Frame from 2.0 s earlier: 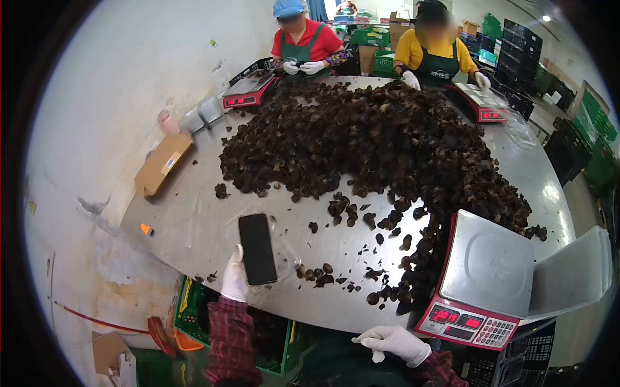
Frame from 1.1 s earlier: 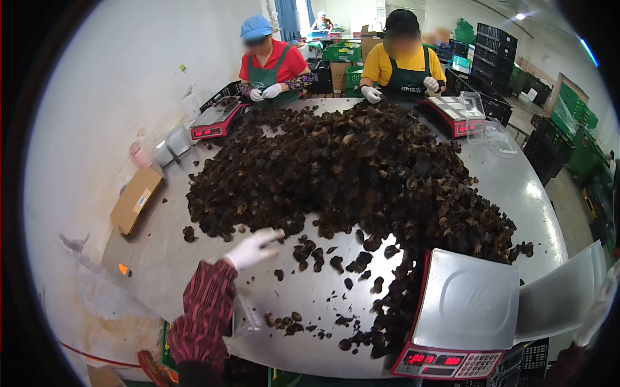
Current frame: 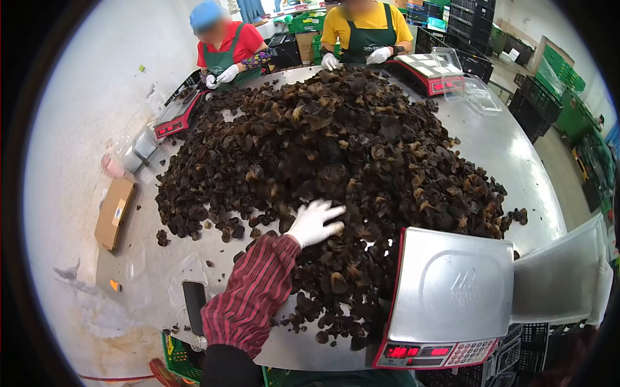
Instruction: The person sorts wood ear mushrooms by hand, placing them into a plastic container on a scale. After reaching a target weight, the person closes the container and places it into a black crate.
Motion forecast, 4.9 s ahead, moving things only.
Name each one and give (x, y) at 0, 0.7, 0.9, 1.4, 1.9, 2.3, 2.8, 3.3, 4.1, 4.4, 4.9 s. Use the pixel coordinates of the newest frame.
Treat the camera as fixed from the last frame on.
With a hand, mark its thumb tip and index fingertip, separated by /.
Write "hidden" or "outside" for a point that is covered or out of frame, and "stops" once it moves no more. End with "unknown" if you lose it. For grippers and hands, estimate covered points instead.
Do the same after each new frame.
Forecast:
clear plastic clamshell container: hidden hidden hidden (450, 298) (436, 306) (453, 285) (439, 282) (435, 287) stops
small handful of wood ear mushrooms: hidden hidden hidden hidden hidden (256, 303) (435, 312) (432, 317) stops
left hand: (339, 227)/(340, 208) (283, 323)/(287, 309) (292, 330)/(295, 317) (317, 323)/(323, 317) (283, 310)/(273, 290) (263, 303)/(260, 300) (418, 313)/(428, 302) (272, 313)/(270, 307) (201, 352)/(197, 347) (219, 358)/(214, 348) (311, 322)/(314, 308)
right hand: (604, 254)/(597, 266) (591, 260)/(593, 272) (595, 256)/(595, 266) (434, 345)/(441, 342) (389, 354)/(393, 351) (488, 313)/(501, 303) (467, 313)/(469, 305) (369, 357)/(375, 359) (328, 354)/(340, 359) stops

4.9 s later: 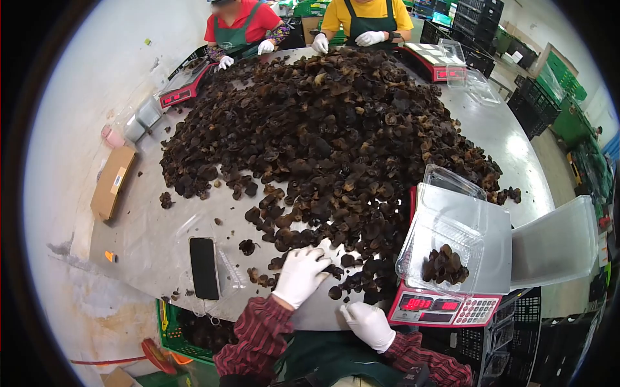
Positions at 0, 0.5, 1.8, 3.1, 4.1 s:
left hand: (325, 276)/(329, 261) (328, 252)/(327, 229) (286, 220)/(286, 213) (313, 232)/(321, 214) (288, 256)/(290, 244)
right hand: (342, 310)/(351, 316) (337, 307)/(346, 314) (336, 307)/(347, 314) (335, 305)/(346, 313) (306, 277)/(309, 265)

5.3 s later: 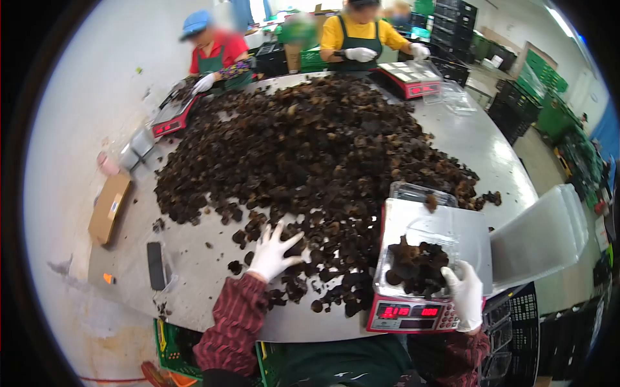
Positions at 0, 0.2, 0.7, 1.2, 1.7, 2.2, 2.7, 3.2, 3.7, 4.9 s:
clear plastic clamshell container: (418, 247) (409, 245) (408, 245) (406, 244) (406, 244) (406, 244) (406, 244) (406, 244) (406, 244) (415, 244)
left hand: (300, 260)/(299, 235) (288, 257)/(289, 246) (391, 250)/(404, 235) (424, 285)/(434, 268) (292, 245)/(295, 239) (294, 254)/(299, 244) (412, 281)/(432, 262) (306, 287)/(310, 279) (333, 281)/(335, 268) (379, 204)/(376, 181)
right hand: (445, 271)/(456, 264) (442, 265)/(450, 260) (443, 260)/(451, 252) (416, 203)/(423, 201) (441, 240)/(445, 234) (470, 269)/(466, 265) (448, 289)/(456, 287) (429, 302)/(438, 298) (438, 271)/(449, 271) (458, 280)/(442, 302)

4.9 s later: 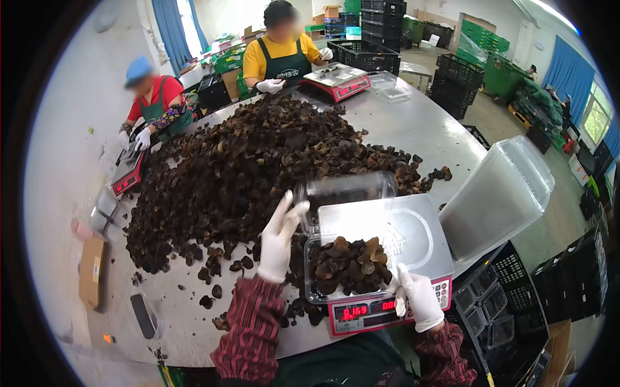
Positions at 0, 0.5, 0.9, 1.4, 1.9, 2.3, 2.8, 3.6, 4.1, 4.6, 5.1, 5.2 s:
clear plastic clamshell container: (348, 245) (341, 269) (450, 306) (516, 355) hidden hidden hidden hidden hidden hidden hidden hidden
large handful of wood ear mushrooms: (350, 265) (349, 270) (461, 306) (517, 354) hidden hidden hidden hidden hidden hidden hidden hidden
left hand: (297, 217)/(293, 196) (312, 308)/(298, 272) (355, 320)/(353, 298) (339, 313)/(341, 303) (347, 316)/(352, 302) (297, 256)/(297, 245) (258, 279)/(261, 267) (233, 264)/(235, 252) (269, 237)/(274, 230) (181, 365)/(177, 357) (259, 288)/(253, 288) (259, 287)/(253, 287)
right hand: (400, 269)/(392, 294) (387, 284)/(383, 292) (491, 317)/(487, 317) (514, 356)/(510, 357) (492, 348)/(497, 347) (555, 248)/(547, 252) (517, 171)/(523, 181) (547, 178)/(542, 177) (387, 294)/(398, 265) (295, 322)/(300, 307) (268, 281)/(272, 283) (271, 285)/(273, 285)

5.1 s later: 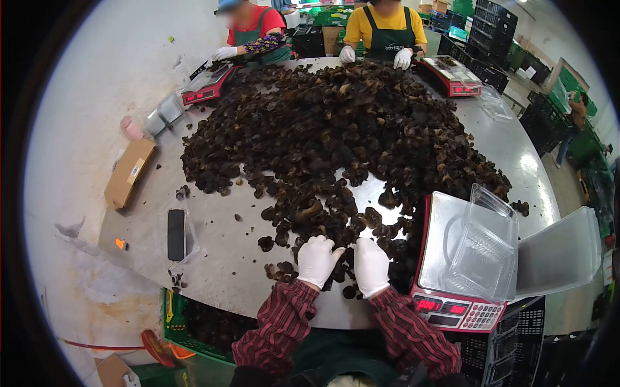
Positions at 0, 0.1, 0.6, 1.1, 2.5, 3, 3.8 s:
large handful of wood ear mushrooms: hidden hidden hidden (323, 268) (493, 261) (481, 258) (481, 258)
left hand: (339, 249)/(331, 246) (339, 248)/(332, 245) (316, 260)/(319, 250) (318, 285)/(314, 261) (481, 277)/(489, 268) (341, 255)/(348, 235) (274, 226)/(273, 223)
right hand: (354, 246)/(358, 250) (367, 252)/(370, 254) (491, 261)/(497, 257) (329, 277)/(343, 255) (486, 278)/(495, 264) (504, 263)/(512, 251) (340, 257)/(345, 253)

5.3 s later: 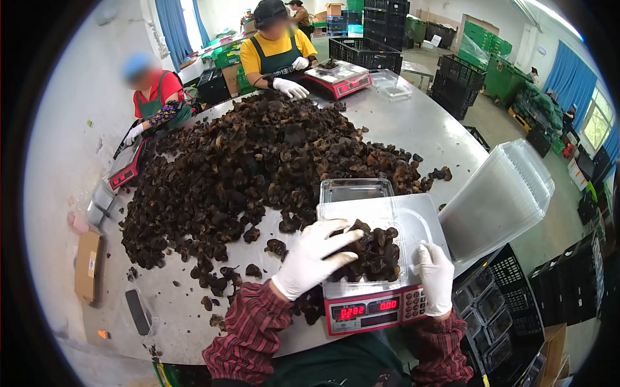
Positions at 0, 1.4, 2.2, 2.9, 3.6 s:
clear plastic clamshell container: (360, 238) (360, 238) (360, 238) (360, 238) (361, 260)
left hand: (350, 259)/(358, 233) (296, 260)/(293, 234) (265, 266)/(266, 257) (294, 221)/(291, 207) (319, 296)/(312, 263)
right hand: (421, 249)/(418, 245) (419, 258)/(418, 255) (431, 260)/(429, 259) (427, 261)/(424, 267) (403, 272)/(398, 283)

